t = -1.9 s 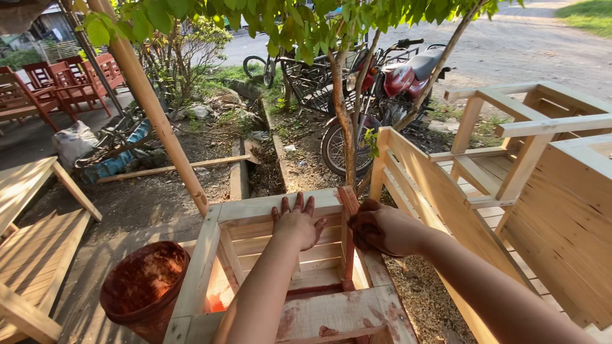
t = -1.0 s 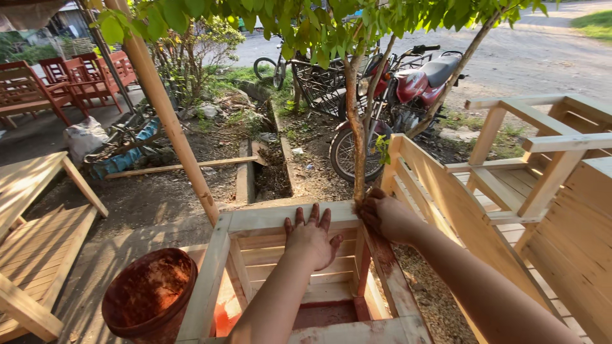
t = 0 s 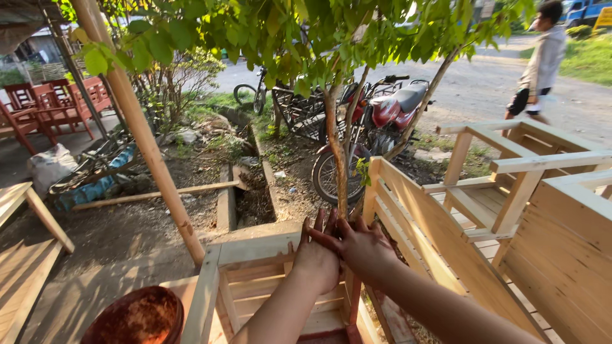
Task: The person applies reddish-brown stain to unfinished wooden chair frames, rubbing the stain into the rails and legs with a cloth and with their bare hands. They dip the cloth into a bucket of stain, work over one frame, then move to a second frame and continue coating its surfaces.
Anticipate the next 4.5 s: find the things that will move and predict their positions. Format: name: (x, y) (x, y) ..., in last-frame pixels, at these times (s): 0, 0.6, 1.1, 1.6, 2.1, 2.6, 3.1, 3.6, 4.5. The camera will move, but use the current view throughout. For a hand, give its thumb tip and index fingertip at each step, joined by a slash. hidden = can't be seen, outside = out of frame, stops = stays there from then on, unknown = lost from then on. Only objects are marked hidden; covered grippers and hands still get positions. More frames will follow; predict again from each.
stain-soaked reddish-brown cloth: (357, 227) (357, 210) (354, 227) (380, 273) (378, 254) (358, 219) (366, 245) (380, 278) outside
left hand: (335, 261)/(345, 221) (327, 274)/(319, 234) (333, 276)/(318, 237) (330, 267)/(317, 231) (331, 270)/(319, 233) (334, 276)/(321, 237) (332, 267)/(321, 232) (343, 270)/(327, 237) (343, 296)/(324, 267)
right hand: (350, 252)/(306, 233) (352, 215)/(357, 192) (350, 231)/(356, 224) (380, 288)/(371, 271) (370, 254)/(373, 244) (354, 222)/(357, 213) (369, 258)/(375, 247) (377, 286)/(378, 275) outside/(389, 334)

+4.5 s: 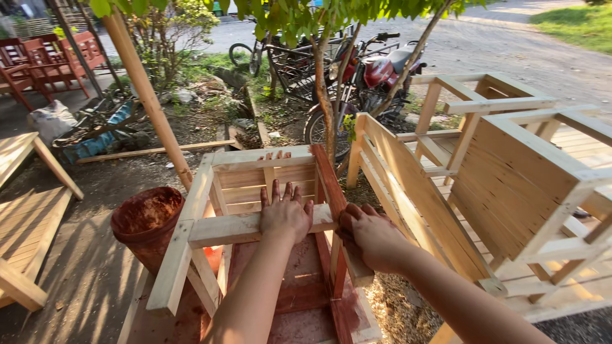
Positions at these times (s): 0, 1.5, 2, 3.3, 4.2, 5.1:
stain-soaked reddish-brown cloth: (347, 229) (340, 194) (328, 163) (336, 193) (359, 260) (355, 223)
left hand: (310, 201)/(299, 184) (319, 213)/(310, 190) (320, 223)/(310, 199) (318, 210)/(308, 189) (315, 200)/(306, 182) (315, 207)/(305, 189)
right hand: (345, 237)/(342, 224) (338, 187)/(338, 180) (326, 157)/(325, 152) (329, 194)/(329, 195) (349, 264)/(355, 261) (347, 223)/(357, 220)

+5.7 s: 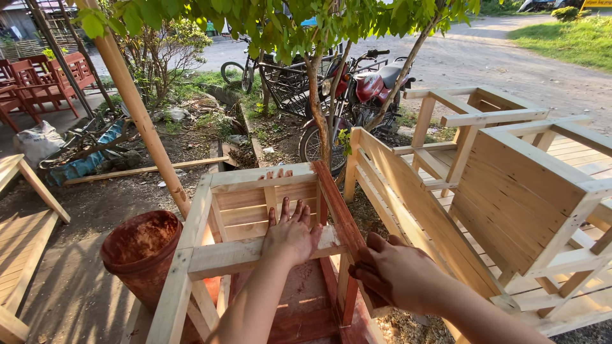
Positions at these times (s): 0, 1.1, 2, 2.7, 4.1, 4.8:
stain-soaked reddish-brown cloth: (368, 274) (323, 170) (341, 214) (397, 266) (320, 168) (339, 193)
left hand: (319, 224)/(307, 204) (327, 245)/(319, 219) (322, 226)/(316, 204) (324, 219)/(316, 195) (317, 241)/(301, 214) (279, 220)/(271, 192)
right hand: (355, 270)/(364, 265) (318, 164)/(327, 166) (334, 215)/(346, 213) (390, 255)/(403, 260) (318, 164)/(326, 156) (335, 187)/(332, 175)

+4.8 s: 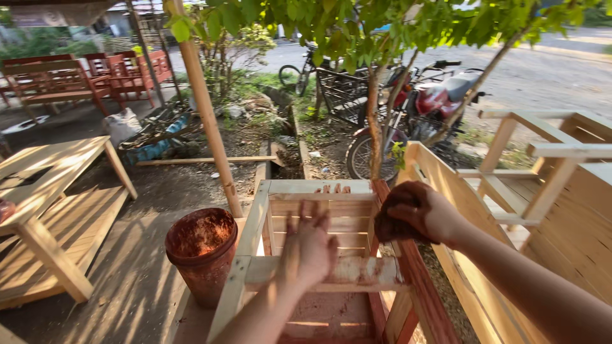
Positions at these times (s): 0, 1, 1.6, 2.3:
stain-soaked reddish-brown cloth: (397, 216) (319, 257) (412, 222) (333, 261)
left hand: (331, 235)/(325, 205) (281, 230)/(278, 216) (277, 228)/(271, 217) (247, 229)/(255, 218)
right hand: (393, 208)/(391, 195) (317, 257)/(324, 256) (395, 226)/(401, 208) (323, 256)/(338, 247)

